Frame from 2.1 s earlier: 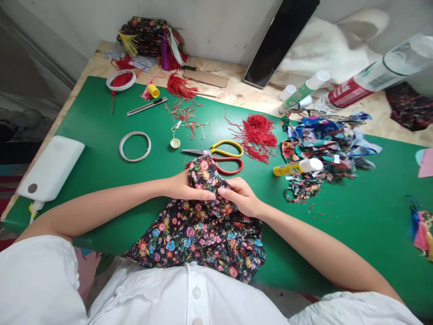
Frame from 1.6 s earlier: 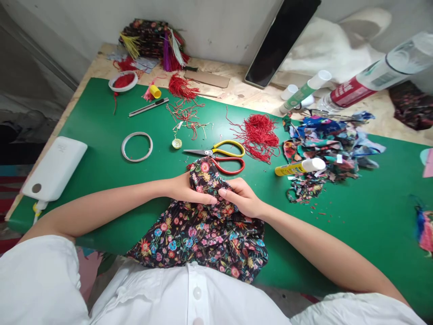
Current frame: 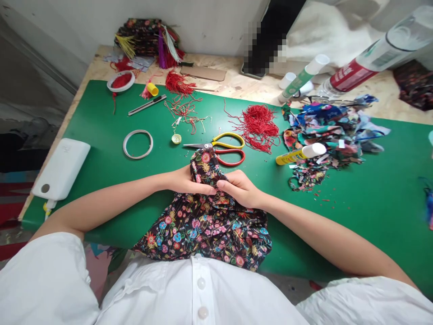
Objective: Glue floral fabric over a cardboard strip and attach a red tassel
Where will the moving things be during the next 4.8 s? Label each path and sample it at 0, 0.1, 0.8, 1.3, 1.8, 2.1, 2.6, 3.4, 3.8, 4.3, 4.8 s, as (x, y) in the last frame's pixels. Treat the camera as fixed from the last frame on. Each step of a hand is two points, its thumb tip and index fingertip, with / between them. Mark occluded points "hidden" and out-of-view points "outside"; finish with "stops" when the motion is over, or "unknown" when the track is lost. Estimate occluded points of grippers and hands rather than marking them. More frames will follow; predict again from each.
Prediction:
left hand: (215, 193)/(216, 188) (215, 193)/(217, 187) (218, 193)/(221, 183) (215, 190)/(218, 183) (217, 194)/(212, 191) (217, 200)/(206, 192) (222, 175)/(210, 178) (218, 176)/(215, 173) (217, 169)/(218, 168) (218, 178)/(220, 172) (218, 175)/(218, 169)
right hand: (216, 182)/(232, 190) (216, 182)/(232, 190) (222, 176)/(235, 187) (221, 181)/(234, 189) (216, 183)/(227, 192) (215, 181)/(228, 191) (218, 182)/(232, 190) (225, 172)/(223, 183) (225, 173)/(231, 184) (230, 175)/(223, 180) (231, 173)/(226, 180)

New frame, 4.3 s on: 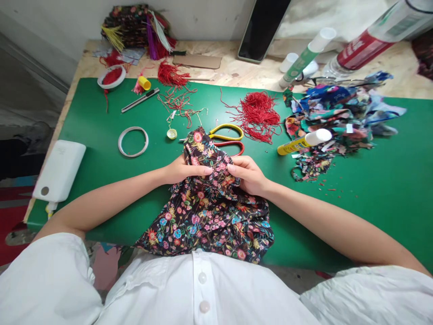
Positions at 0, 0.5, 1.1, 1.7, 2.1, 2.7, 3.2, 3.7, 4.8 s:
large black floral fabric: (207, 211) (207, 211) (207, 212) (206, 211) (206, 210) (206, 211) (206, 215) (206, 213) (198, 221)
scissors with red and yellow handles: (221, 140) (221, 140) (221, 140) (221, 140) (221, 140) (221, 140) (221, 140) (221, 140) (205, 141)
floral fabric-covered strip with red tassel: hidden hidden hidden hidden hidden hidden (196, 160) (199, 157) (179, 168)
left hand: (215, 172)/(218, 166) (214, 169)/(215, 162) (216, 172)/(217, 167) (206, 155)/(205, 162) (204, 147)/(191, 160) (201, 143)/(185, 159) (201, 143)/(196, 160) (202, 140)/(197, 155) (185, 164)/(186, 163)
right hand: (226, 168)/(220, 174) (227, 166)/(224, 174) (222, 180)/(227, 182) (218, 176)/(230, 180) (216, 172)/(224, 174) (217, 172)/(222, 176) (211, 187)/(234, 188) (219, 171)/(222, 172) (223, 158)/(215, 144)

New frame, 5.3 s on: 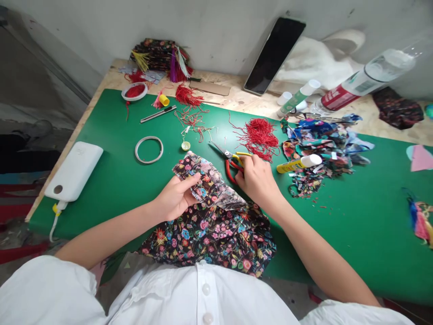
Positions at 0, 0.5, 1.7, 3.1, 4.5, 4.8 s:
large black floral fabric: (210, 229) (199, 225) stops
scissors with red and yellow handles: (231, 160) (238, 192) (221, 220) (219, 219) hidden (226, 215)
floral fabric-covered strip with red tassel: (197, 177) (180, 158) (185, 166) (188, 169) (188, 163) (188, 164)
left hand: (201, 175)/(204, 173) (175, 149)/(184, 146) (177, 161)/(189, 152) (181, 165)/(195, 158) (179, 157)/(190, 150) (181, 157)/(192, 152)
right hand: (241, 169)/(239, 159) (235, 208)/(226, 194) (222, 212)/(205, 225) (215, 208)/(206, 225) unknown

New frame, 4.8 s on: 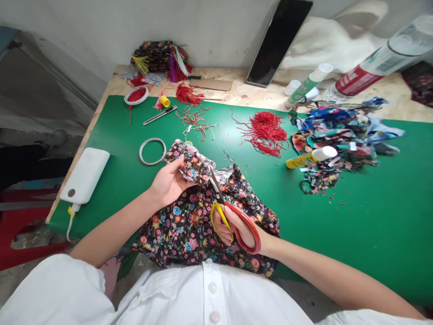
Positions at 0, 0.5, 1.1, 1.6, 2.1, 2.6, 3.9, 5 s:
floral fabric-covered strip with red tassel: (189, 163) (189, 165) (190, 165) (189, 167) (189, 171) (190, 172) (191, 174) (194, 177)
left hand: (183, 157)/(193, 152) (184, 159)/(193, 160) (184, 160)/(193, 160) (185, 162)/(192, 160) (188, 163)/(194, 161) (191, 166)/(194, 163) (196, 170)/(198, 170) (200, 174)/(202, 176)

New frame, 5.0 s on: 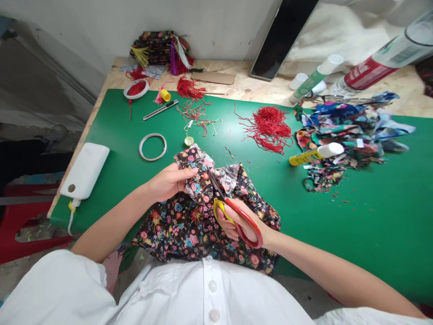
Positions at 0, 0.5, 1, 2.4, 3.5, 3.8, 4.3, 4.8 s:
floral fabric-covered strip with red tassel: (196, 173) (197, 174) (198, 177) (202, 184) (201, 182) (202, 183) (204, 186) (204, 188)
left hand: (202, 170)/(204, 173) (203, 171)/(206, 174) (205, 175)/(208, 176) (211, 183)/(220, 184) (206, 168)/(207, 165) (208, 171)/(209, 162) (211, 176)/(212, 170) (211, 179)/(213, 173)
right hand: (219, 205)/(227, 218) (219, 203)/(226, 217) (219, 204)/(227, 218) (223, 201)/(226, 218) (225, 201)/(229, 218) (227, 203)/(229, 220) (226, 202)/(228, 219) (226, 198)/(228, 217)

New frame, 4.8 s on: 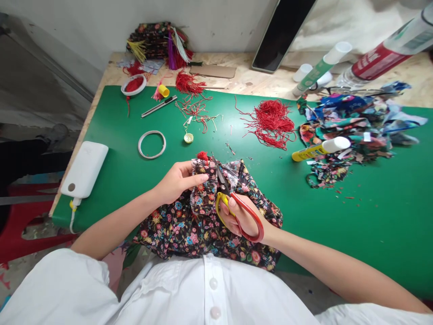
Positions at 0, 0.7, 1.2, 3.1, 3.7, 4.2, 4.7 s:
large black floral fabric: (203, 227) (204, 223) (204, 223) (217, 237) (212, 237) (218, 238) (218, 238)
scissors with red and yellow handles: (233, 205) (233, 227) (253, 209) (247, 191) (239, 238) (248, 182) (244, 192)
floral fabric-covered strip with red tassel: (204, 185) (195, 166) (213, 196) (200, 168) (201, 168) (205, 169) (211, 181)
left hand: (211, 176)/(214, 170) (202, 166)/(206, 162) (204, 214)/(193, 211) (206, 168)/(204, 152) (205, 167)/(202, 155) (211, 170)/(204, 155) (219, 184)/(225, 171)
right hand: (227, 195)/(229, 214) (235, 235)/(234, 237) (250, 222)/(248, 220) (237, 198)/(241, 199) (235, 246)/(244, 238) (230, 201)/(241, 191) (224, 201)/(235, 194)

